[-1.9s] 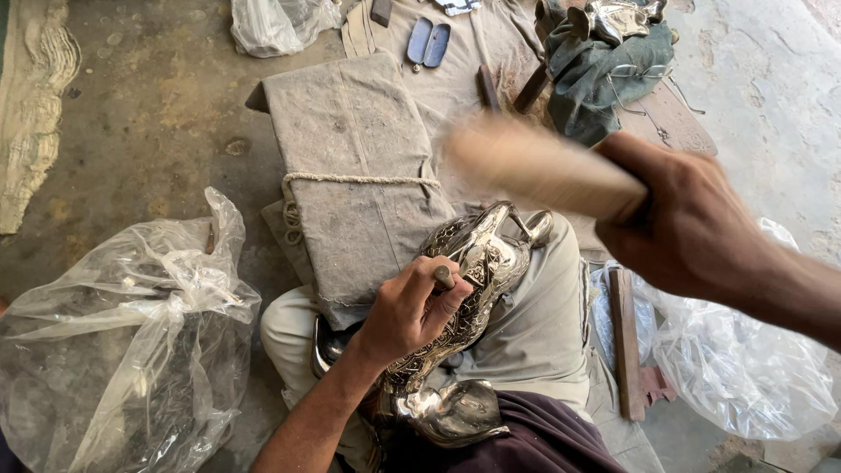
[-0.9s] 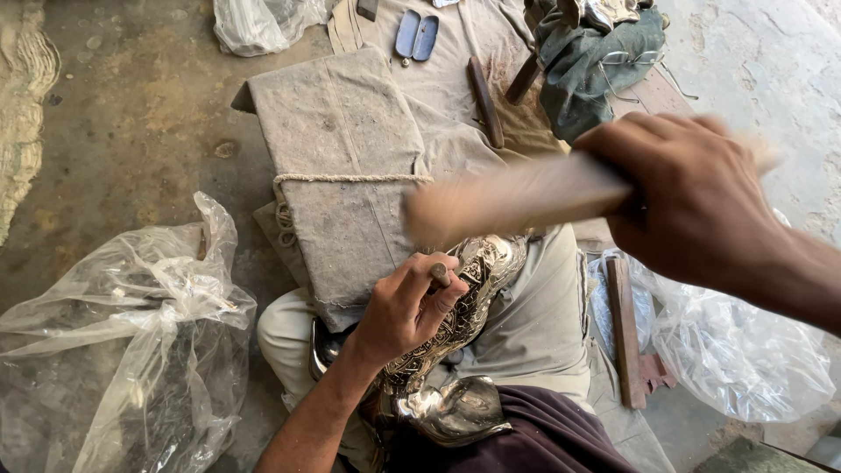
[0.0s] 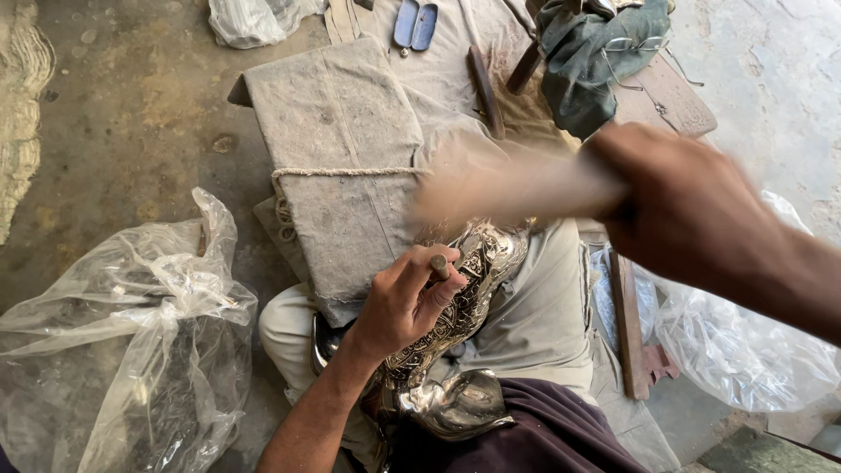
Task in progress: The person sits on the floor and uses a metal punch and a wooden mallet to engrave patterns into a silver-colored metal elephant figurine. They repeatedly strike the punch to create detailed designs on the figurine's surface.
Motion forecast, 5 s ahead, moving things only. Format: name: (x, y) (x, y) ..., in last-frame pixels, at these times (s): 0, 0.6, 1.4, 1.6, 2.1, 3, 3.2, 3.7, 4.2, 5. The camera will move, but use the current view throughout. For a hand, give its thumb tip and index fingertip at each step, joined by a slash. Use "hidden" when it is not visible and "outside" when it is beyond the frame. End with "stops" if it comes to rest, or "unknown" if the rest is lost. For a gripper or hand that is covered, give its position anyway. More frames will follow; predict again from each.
wooden mallet stick: (572, 184) (608, 192) (632, 296) (633, 313) (619, 289) (627, 213) (635, 206) (644, 179) (645, 223) (639, 200)
metal punch: (440, 268) (438, 268) (364, 256) (382, 257) (447, 257) (493, 254) (486, 251) (487, 244) (488, 250) (500, 249)
left hand: (459, 286)/(452, 263) (460, 290)/(458, 258) (387, 261)/(371, 246) (408, 267)/(387, 251) (471, 271)/(451, 234) (502, 278)/(498, 248) (498, 272)/(495, 240) (499, 268)/(494, 236) (501, 271)/(496, 241) (505, 274)/(497, 250)
right hand: (592, 192)/(595, 174) (608, 196)/(607, 172) (612, 316)/(625, 313) (611, 336)/(624, 336) (597, 311)/(607, 307) (611, 256)/(629, 226) (610, 256)/(620, 211) (624, 232)/(632, 199) (633, 215)/(635, 198) (629, 241)/(624, 214)

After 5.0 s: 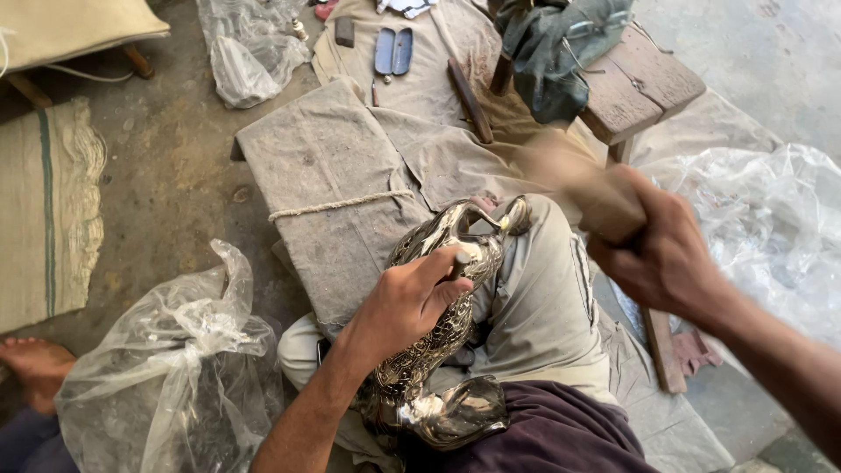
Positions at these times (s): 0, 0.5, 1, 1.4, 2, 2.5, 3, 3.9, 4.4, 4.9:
wooden mallet stick: (594, 192) (593, 231) (577, 174) (561, 201) (590, 217) (584, 183) (564, 200) (542, 134) (519, 127) (544, 144)
metal punch: (460, 263) (434, 272) (437, 268) (441, 265) (436, 272) (445, 269) (378, 290) outside outside (303, 261)
left hand: (466, 287)/(458, 263) (455, 286)/(445, 258) (452, 288)/(443, 264) (455, 284)/(447, 256) (454, 287)/(448, 257) (458, 291)/(453, 260) (404, 292)/(399, 276) outside outside (337, 268)/(318, 250)
right hand: (591, 235)/(582, 209) (577, 219)/(573, 209) (572, 230)/(574, 210) (582, 230)/(572, 201) (569, 210)/(563, 196) (577, 227)/(574, 181) (569, 254)/(581, 220) (530, 175)/(528, 152) (500, 158)/(511, 135) (528, 180)/(544, 143)

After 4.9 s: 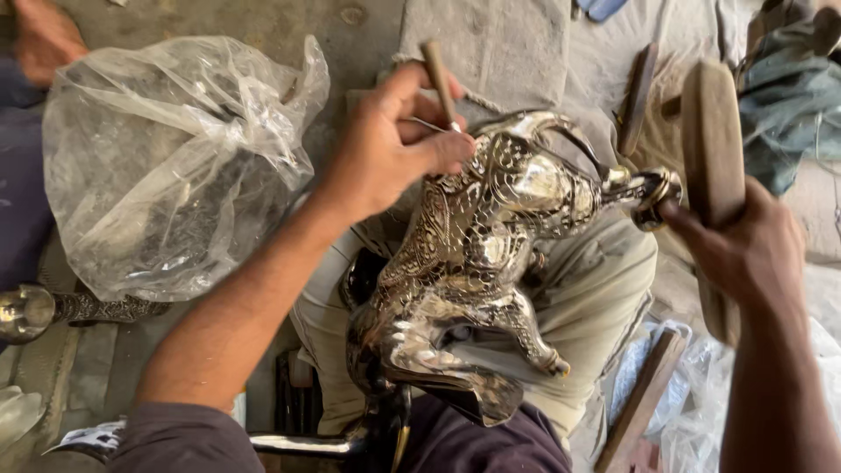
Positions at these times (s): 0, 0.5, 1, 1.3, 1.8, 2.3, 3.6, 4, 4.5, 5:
wooden mallet stick: (715, 194) (768, 145) (715, 162) (703, 67) (691, 52) (698, 22) (730, 181) (728, 53) (696, 85) (717, 122)
metal punch: (443, 95) (488, 118) (494, 130) (490, 129) (485, 129) (487, 134) (488, 144) (488, 142) (489, 148) (489, 151)
left hand: (469, 131)/(462, 99) (506, 163)/(497, 118) (499, 175)/(498, 131) (497, 172)/(491, 133) (496, 169)/(488, 131) (496, 172)/(491, 134) (495, 183)/(489, 147) (495, 183)/(492, 143) (497, 188)/(487, 152) (495, 189)/(494, 154)
right hand: (666, 214)/(709, 194) (706, 231)/(752, 185) (741, 176)/(717, 140) (743, 104)/(739, 38) (748, 109)/(753, 24) (711, 118)/(730, 58) (724, 183)/(708, 165) (754, 125)/(745, 71) (749, 128)/(722, 109) (749, 146)/(746, 116)

